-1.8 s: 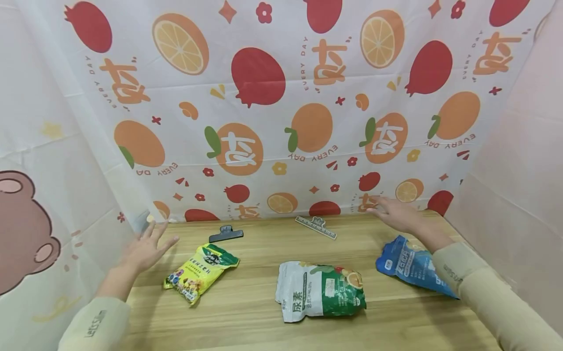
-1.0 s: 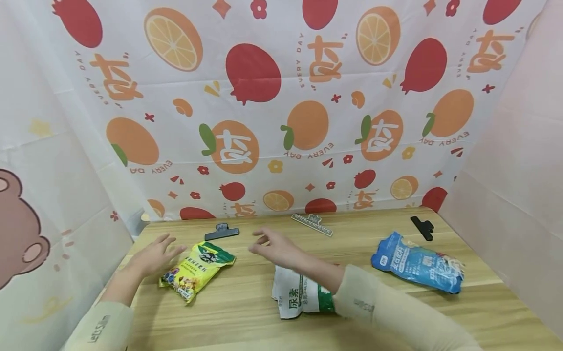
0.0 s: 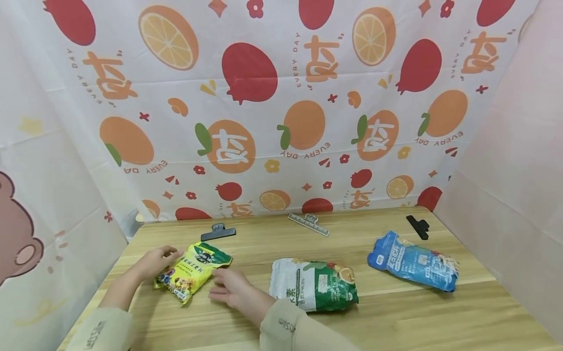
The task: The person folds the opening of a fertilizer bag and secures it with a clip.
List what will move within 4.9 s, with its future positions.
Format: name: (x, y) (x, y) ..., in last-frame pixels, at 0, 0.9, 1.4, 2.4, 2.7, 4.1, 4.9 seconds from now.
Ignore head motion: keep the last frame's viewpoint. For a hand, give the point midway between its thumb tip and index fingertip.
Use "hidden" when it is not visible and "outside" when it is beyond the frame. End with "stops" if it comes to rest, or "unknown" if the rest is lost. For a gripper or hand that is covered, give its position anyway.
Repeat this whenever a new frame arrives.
yellow and green fertilizer bag: (194, 271) (193, 272) (194, 271) (199, 269) (201, 267) (207, 257) (207, 253)
left hand: (162, 253) (166, 258) (167, 260) (174, 258) (173, 257) (175, 257) (177, 251)
right hand: (200, 274) (194, 274) (193, 272) (199, 268) (201, 265) (203, 256) (206, 254)

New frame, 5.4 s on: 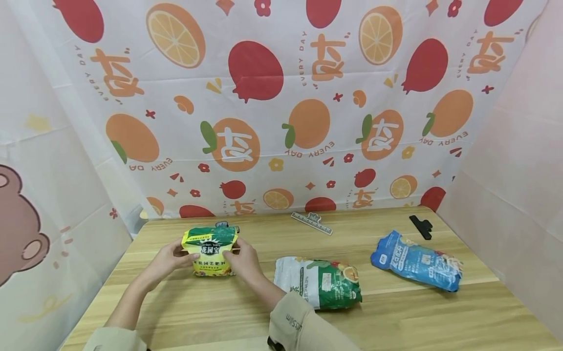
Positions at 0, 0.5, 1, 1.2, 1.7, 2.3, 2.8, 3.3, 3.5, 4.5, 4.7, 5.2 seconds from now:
right hand: (208, 250) (211, 245) (210, 239) (208, 243) (210, 244) (210, 245) (210, 247) (211, 248) (209, 248) (203, 250) (206, 248) (208, 249)

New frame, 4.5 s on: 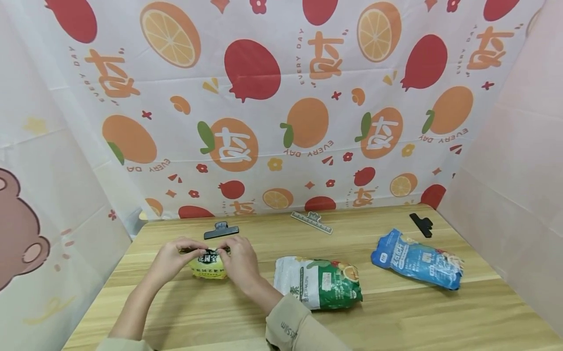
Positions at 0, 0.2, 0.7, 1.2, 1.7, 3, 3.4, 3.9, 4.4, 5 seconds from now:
yellow and green fertilizer bag: (209, 264) (210, 264) (211, 262) (210, 262) (211, 263) (228, 256) (240, 247) (250, 239) stops
left hand: (190, 252) (184, 249) (181, 248) (173, 250) (171, 251) (190, 242) (202, 234) (214, 227) (209, 223) (200, 229)
right hand: (201, 251) (204, 250) (207, 250) (207, 252) (209, 256) (229, 244) (239, 234) (249, 226) stops

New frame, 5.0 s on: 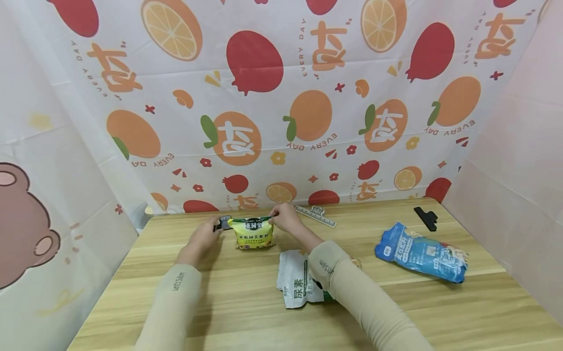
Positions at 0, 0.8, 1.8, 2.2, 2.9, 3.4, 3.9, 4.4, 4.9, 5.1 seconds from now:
black bag clip: (223, 224) (221, 235) (217, 234) (216, 241) (219, 244) (219, 243) (213, 235) (214, 207) (245, 213) (251, 216)
left hand: (204, 224) (202, 232) (199, 227) (202, 233) (202, 239) (203, 238) (199, 228) (199, 205) (229, 212) (235, 213)

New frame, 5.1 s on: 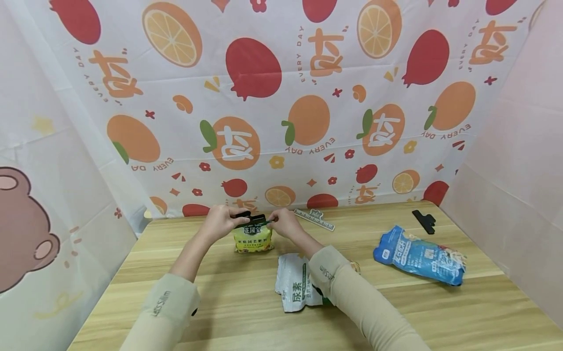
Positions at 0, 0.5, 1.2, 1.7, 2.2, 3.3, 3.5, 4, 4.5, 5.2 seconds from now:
left hand: (234, 217) (238, 217) (238, 220) (237, 221) (230, 223) (225, 242) (224, 241) (223, 243) (220, 246) (222, 242)

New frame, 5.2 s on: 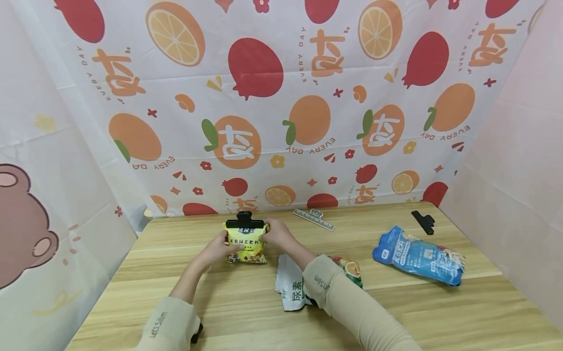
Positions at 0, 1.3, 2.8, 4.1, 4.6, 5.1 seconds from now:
yellow and green fertilizer bag: (245, 244) (215, 269) (205, 273) stops
black bag clip: (245, 222) (216, 243) (208, 249) stops
left hand: (223, 240) (191, 267) (193, 247) (292, 306) (296, 309) (295, 298)
right hand: (246, 231) (220, 254) (221, 245) (292, 244) (298, 254) (300, 259)

